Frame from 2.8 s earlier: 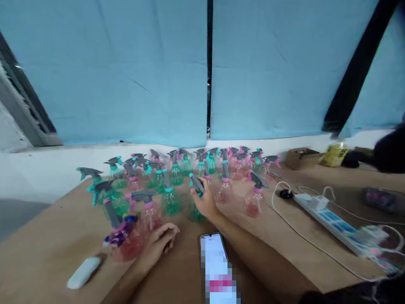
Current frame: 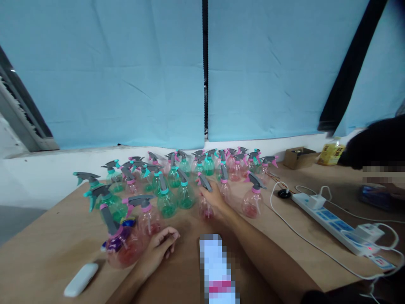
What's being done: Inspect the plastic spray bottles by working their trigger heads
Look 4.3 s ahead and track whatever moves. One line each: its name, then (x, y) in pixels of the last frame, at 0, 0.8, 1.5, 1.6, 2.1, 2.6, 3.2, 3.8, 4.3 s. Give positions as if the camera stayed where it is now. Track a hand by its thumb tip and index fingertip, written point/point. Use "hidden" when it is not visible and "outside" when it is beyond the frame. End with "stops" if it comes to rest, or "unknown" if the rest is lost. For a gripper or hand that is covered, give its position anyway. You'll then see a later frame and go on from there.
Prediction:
pink spray bottle with grey and pink trigger head: (206, 201) (205, 207) (206, 207) (206, 207) (207, 207) (211, 200) (206, 191) (205, 185) (205, 185)
left hand: (178, 233)/(178, 240) (193, 214)/(187, 226) (191, 215)/(190, 225) stops
right hand: (200, 188)/(197, 184) (201, 199)/(194, 199) (201, 200)/(197, 202) (201, 201)/(197, 202) (201, 201)/(198, 203) (205, 192)/(206, 179) (204, 196)/(209, 182) (207, 199)/(203, 195) (219, 186)/(231, 173)

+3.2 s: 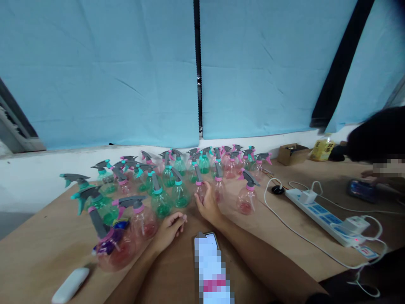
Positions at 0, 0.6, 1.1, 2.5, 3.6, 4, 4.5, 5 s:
pink spray bottle with grey and pink trigger head: (219, 186) (219, 186) (219, 186) (207, 207) (205, 207) (212, 199) (217, 187) (217, 185)
right hand: (198, 195)/(203, 181) (202, 198)/(197, 194) (214, 184)/(225, 171) (204, 200)/(198, 200) (201, 199)/(197, 200) (208, 190)/(206, 186) (215, 186)/(219, 176) (217, 186)/(221, 174)

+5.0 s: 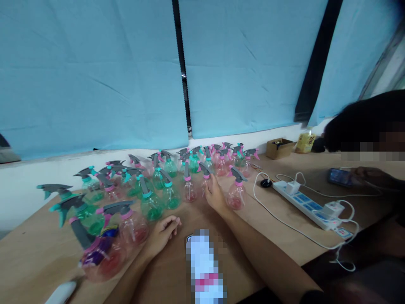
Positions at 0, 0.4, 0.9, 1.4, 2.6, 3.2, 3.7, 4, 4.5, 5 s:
pink spray bottle with grey and pink trigger head: (237, 192) (237, 192) (237, 192) (232, 191) (196, 209) (195, 208) (196, 208) (195, 207) (195, 208) (201, 200)
right hand: (207, 185)/(210, 173) (208, 191)/(212, 172) (223, 188)/(220, 175) (230, 176)/(230, 168) (189, 202)/(182, 200) (189, 202)/(180, 199) (188, 201)/(180, 197) (189, 200)/(183, 199) (188, 199)/(182, 198) (195, 193)/(191, 185)

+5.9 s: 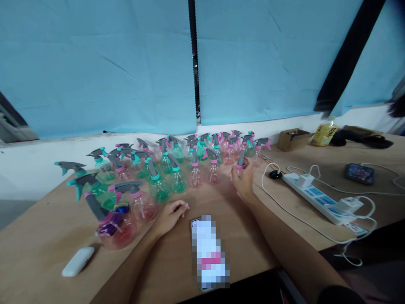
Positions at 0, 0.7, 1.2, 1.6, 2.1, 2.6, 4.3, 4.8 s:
right hand: (234, 168)/(244, 158) (221, 182)/(218, 178) (207, 198)/(201, 198) stops

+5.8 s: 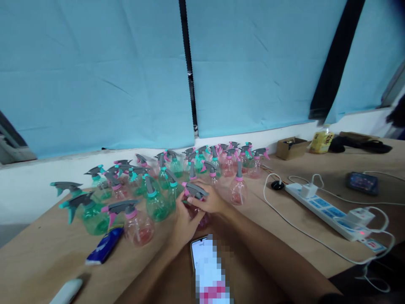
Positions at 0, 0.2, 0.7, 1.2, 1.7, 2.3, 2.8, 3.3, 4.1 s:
pink spray bottle with grey and pink trigger head: (199, 207) (201, 206) (203, 208) (202, 208) (202, 209) (202, 208) (201, 208) (175, 221) (127, 248)
left hand: (202, 209)/(186, 191) (201, 209)/(189, 191) (182, 212)/(184, 213) (176, 218)/(177, 219) (177, 215)/(178, 217) (177, 216)/(179, 217) (180, 218)/(182, 221) (189, 244)/(190, 245) (152, 260)/(141, 238)
right hand: (191, 199)/(188, 190) (193, 196)/(185, 192) (195, 198)/(184, 194) (196, 200)/(192, 200) (196, 199)/(191, 199) (195, 199)/(190, 199) (192, 199)/(186, 196) (168, 208)/(173, 217) unknown

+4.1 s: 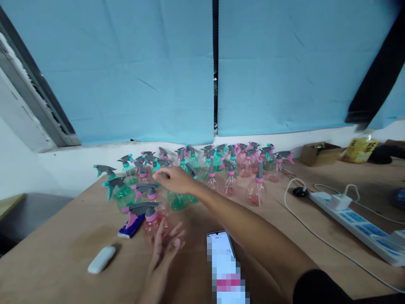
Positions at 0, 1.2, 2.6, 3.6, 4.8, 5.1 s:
pink spray bottle with grey and pink trigger head: (154, 225) (140, 228) stops
pink spray bottle with grey and pink trigger head: (153, 198) (225, 195) (221, 202) (218, 202) (172, 210) (162, 208)
left hand: (175, 239)/(163, 220) (197, 204)/(194, 200) (204, 205)/(205, 207) (204, 206)/(205, 209) (208, 226)/(211, 230) (193, 221)/(192, 229)

